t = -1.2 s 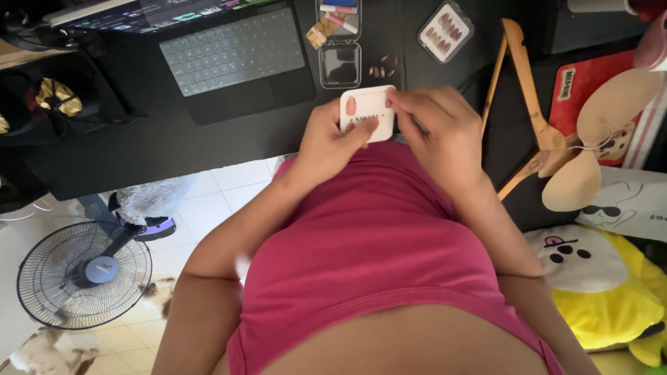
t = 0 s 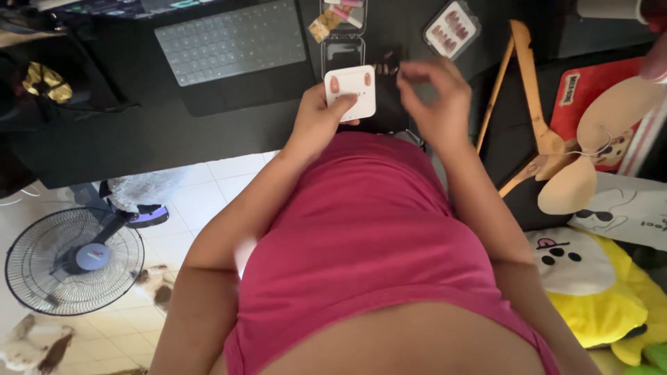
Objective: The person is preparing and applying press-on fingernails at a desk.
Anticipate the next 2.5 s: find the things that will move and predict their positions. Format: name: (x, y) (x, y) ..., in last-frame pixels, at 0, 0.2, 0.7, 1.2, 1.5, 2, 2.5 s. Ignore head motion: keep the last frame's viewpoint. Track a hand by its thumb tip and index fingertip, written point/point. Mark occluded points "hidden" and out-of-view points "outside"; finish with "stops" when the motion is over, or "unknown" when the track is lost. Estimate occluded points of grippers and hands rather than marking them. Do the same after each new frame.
white nail display card: (350, 93) (359, 95) (365, 99) (364, 99) (355, 108) (342, 108) (341, 98)
pink press-on nail: (368, 79) (379, 79) (385, 85) (385, 85) (374, 99) (358, 98) (357, 86)
pink press-on nail: (400, 73) (388, 109) (386, 110) (385, 111) (372, 115) (358, 120) (358, 107)
left hand: (353, 97)/(360, 92) (361, 100)/(371, 94) (367, 106)/(376, 98) (366, 106)/(375, 99) (370, 123)/(369, 111) (356, 120)/(354, 107) (343, 102)/(351, 93)
right hand: (402, 84)/(405, 67) (392, 120)/(394, 102) (391, 119)/(391, 105) (387, 120)/(389, 108) (377, 129)/(379, 117) (404, 87)/(408, 73) (386, 60)/(397, 53)

